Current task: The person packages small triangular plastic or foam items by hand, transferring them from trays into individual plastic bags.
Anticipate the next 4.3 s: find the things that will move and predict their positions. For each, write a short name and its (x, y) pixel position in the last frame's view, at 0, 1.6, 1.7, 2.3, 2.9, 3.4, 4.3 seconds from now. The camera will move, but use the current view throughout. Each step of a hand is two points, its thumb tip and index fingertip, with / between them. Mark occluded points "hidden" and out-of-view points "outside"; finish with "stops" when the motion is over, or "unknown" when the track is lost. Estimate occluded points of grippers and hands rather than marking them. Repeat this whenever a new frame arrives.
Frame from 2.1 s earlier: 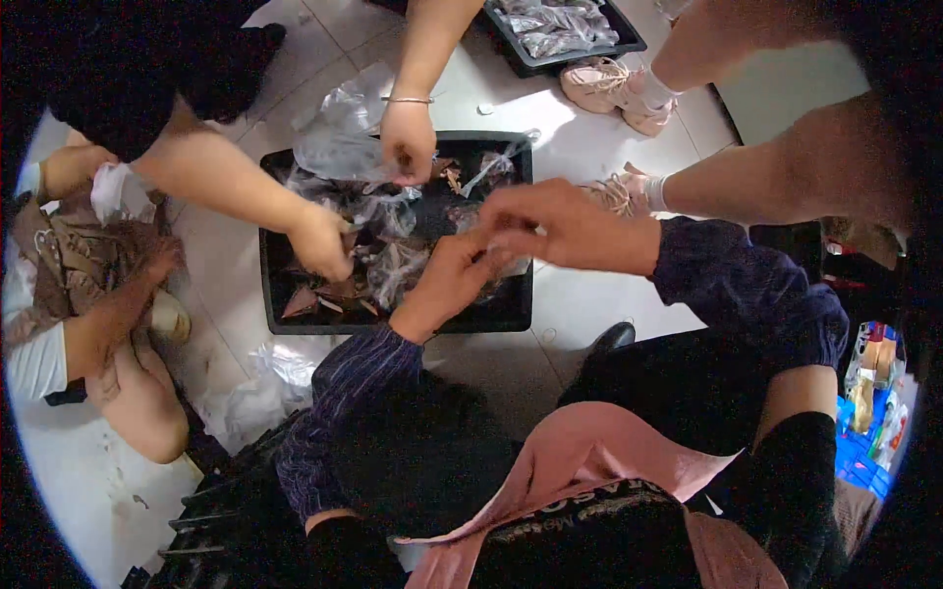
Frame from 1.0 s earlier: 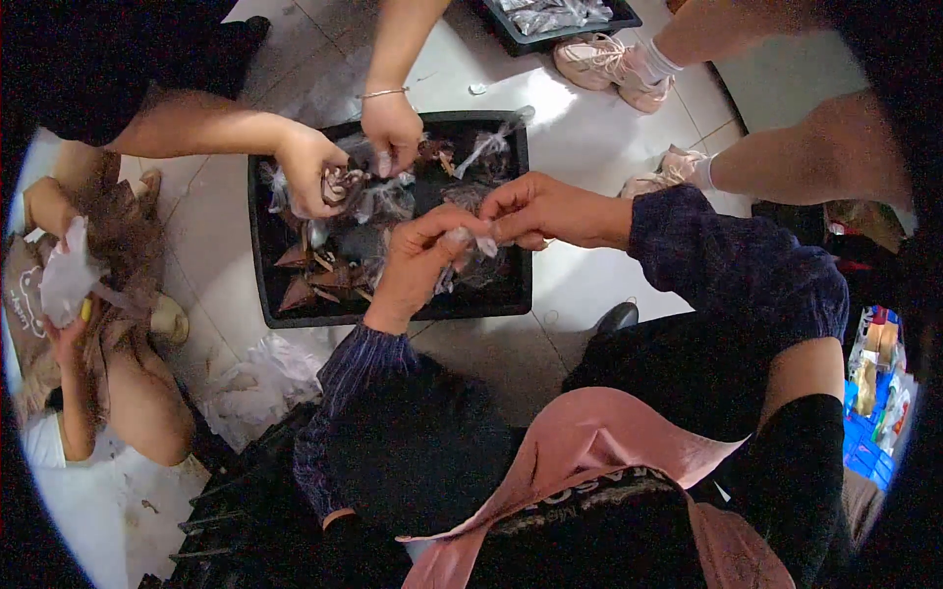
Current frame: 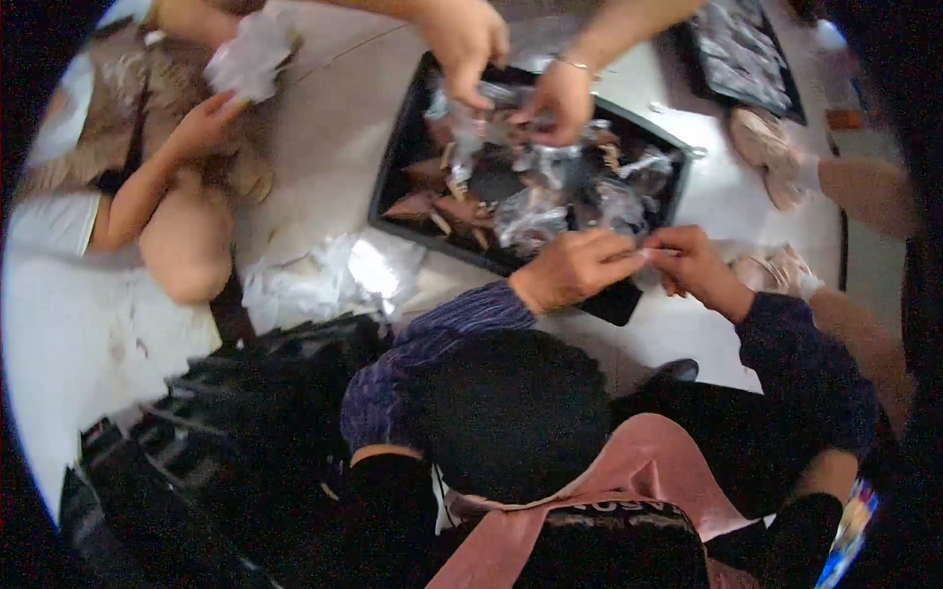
clear plastic bag: (645, 265) (588, 259) (600, 253) (646, 253) (657, 257) (646, 246) (607, 179)
left hand: (616, 269)/(639, 258) (554, 192)/(578, 197) (547, 170)/(579, 176) (633, 243)/(634, 234) (628, 223)/(618, 239) (613, 221)/(614, 241) (594, 175)/(602, 183)
right hand: (646, 255)/(647, 262) (607, 245)/(600, 188) (617, 239)/(609, 204) (654, 228)/(644, 219) (663, 211)/(656, 213) (676, 237)/(670, 221) (631, 168)/(635, 156)

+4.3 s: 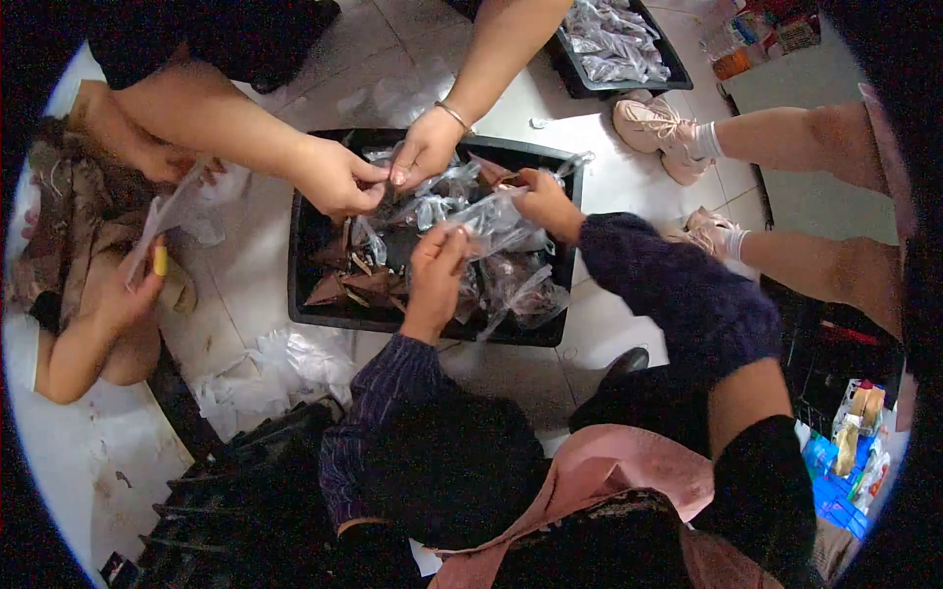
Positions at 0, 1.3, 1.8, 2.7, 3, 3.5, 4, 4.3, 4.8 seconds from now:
clear plastic bag: (486, 224) (666, 357) (529, 311) (357, 549) (344, 541) (345, 542) (350, 539) (334, 529) (331, 505)
bunch of brown triangular pieces: (497, 177) (553, 327) (494, 293) (358, 553) (343, 542) hidden hidden hidden hidden
left hand: (466, 231)/(478, 236) (504, 267)/(520, 272) (415, 363)/(424, 347) outside (335, 586)/outside (306, 572)/(314, 577) (324, 551)/(311, 537) (342, 522)/(323, 499) (335, 497)/(341, 503)
right hand: (510, 201)/(512, 186) (617, 304)/(624, 309) (549, 304)/(546, 295) (356, 511)/(351, 502) (342, 505)/(335, 499) (368, 489)/(359, 484) (382, 525)/(372, 520) (360, 527)/(350, 512) (352, 503)/(335, 489)

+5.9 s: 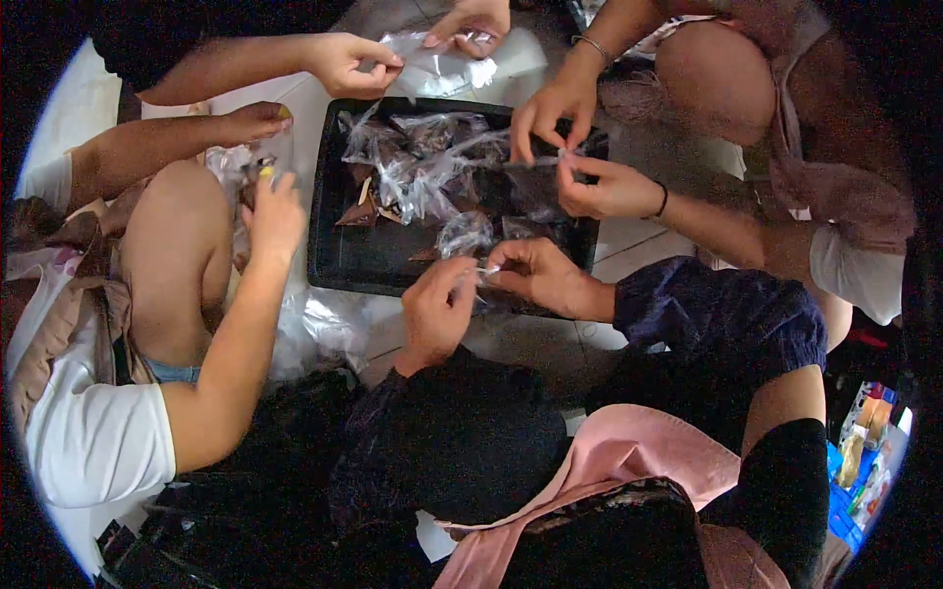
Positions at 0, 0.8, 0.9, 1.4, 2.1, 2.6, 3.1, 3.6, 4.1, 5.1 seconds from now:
clear plastic bag: (469, 247) (531, 202) (557, 198) (447, 223) stops
bunch of brown triangular pieces: (466, 243) (529, 198) (555, 191) (552, 203) (552, 203) (552, 203) (552, 203) hidden hidden hidden
clear plastic bag: hidden hidden hidden (411, 229) (437, 240) (428, 252) (416, 366) (489, 262) (488, 291) (519, 272)
clear plastic bag: hidden hidden hidden hidden hidden hidden hidden hidden (485, 305) (413, 302)
left hand: (471, 277)/(467, 268) (514, 230)/(512, 222) (530, 238)/(528, 228) (450, 236)/(446, 236) (473, 266)/(463, 267) (402, 269)/(396, 264) (397, 356)/(391, 341) (410, 302)/(385, 269) (481, 265)/(469, 271) (350, 287)/(344, 286)
right hand: (486, 283)/(484, 282) (559, 190)/(559, 188) (603, 193)/(600, 193) (588, 221)/(586, 215) (470, 269)/(480, 246) (565, 199)/(558, 209) (430, 362)/(438, 365) (521, 275)/(517, 276) (492, 276)/(496, 264) (527, 243)/(528, 237)

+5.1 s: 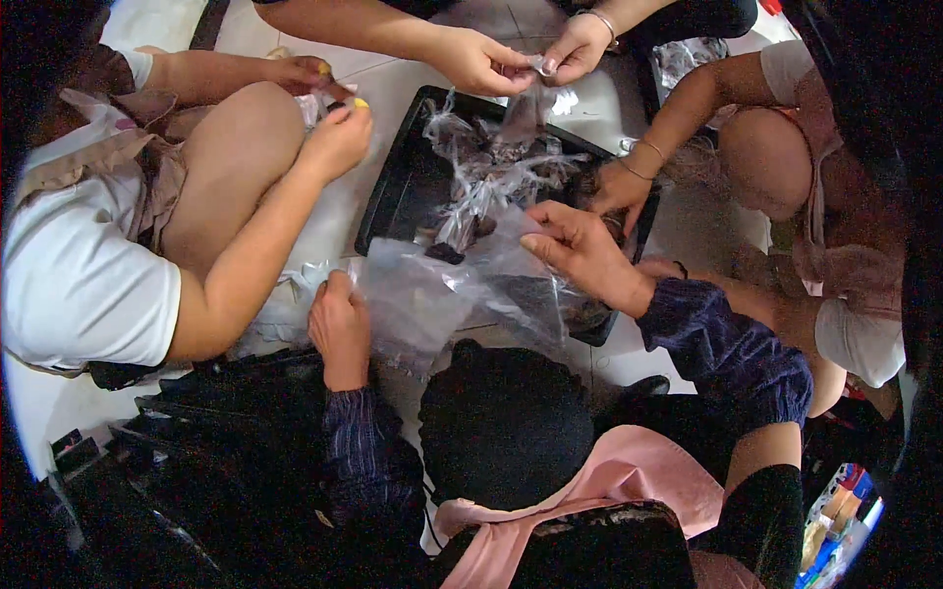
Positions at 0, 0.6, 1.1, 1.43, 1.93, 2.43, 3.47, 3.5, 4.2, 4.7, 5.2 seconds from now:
clear plastic bag: (519, 272) (511, 252) (502, 265) (498, 288) (536, 332) (509, 292) (515, 312) (517, 312) (543, 291) (500, 274) (578, 316)
clear plastic bag: (413, 302) (340, 306) (340, 306) (340, 306) (340, 306) (340, 306) (340, 306) (340, 306) hidden hidden hidden
bunch of brown triangular pieces: hidden hidden hidden (463, 240) (463, 240) (484, 226) (466, 274) (464, 275) (506, 236) (522, 237) (568, 267)
left hand: (349, 287)/(343, 286) (492, 262)/(480, 210) (470, 236)/(464, 233) (435, 258)/(443, 267) (484, 298)/(486, 309) (472, 286)/(475, 280) (474, 294)/(457, 248) (478, 297)/(463, 248) (461, 276)/(454, 261) (377, 262)/(403, 266) (483, 240)/(488, 231)
right hand: (527, 243)/(527, 237) (508, 254)/(503, 243) (505, 243)/(510, 237) (515, 287)/(523, 276) (515, 297)/(511, 306) (510, 255)/(502, 229) (488, 271)/(490, 249) (491, 282)/(489, 257) (542, 240)/(523, 215) (529, 235)/(514, 223) (606, 287)/(566, 244)

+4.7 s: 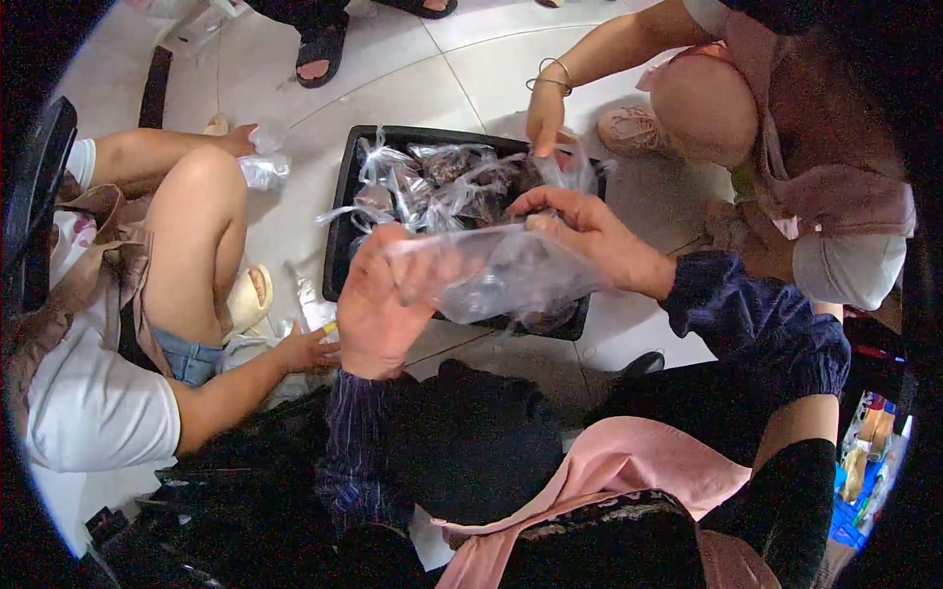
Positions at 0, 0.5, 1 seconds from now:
clear plastic bag: (501, 272) (579, 315) (667, 311)
bunch of brown triangular pieces: (523, 236) (569, 266) (704, 304)
left hand: (378, 259)/(404, 264) (484, 238)/(489, 230) (665, 306)/(667, 290)
right hand: (530, 234)/(515, 222) (607, 286)/(567, 243) (741, 349)/(712, 320)

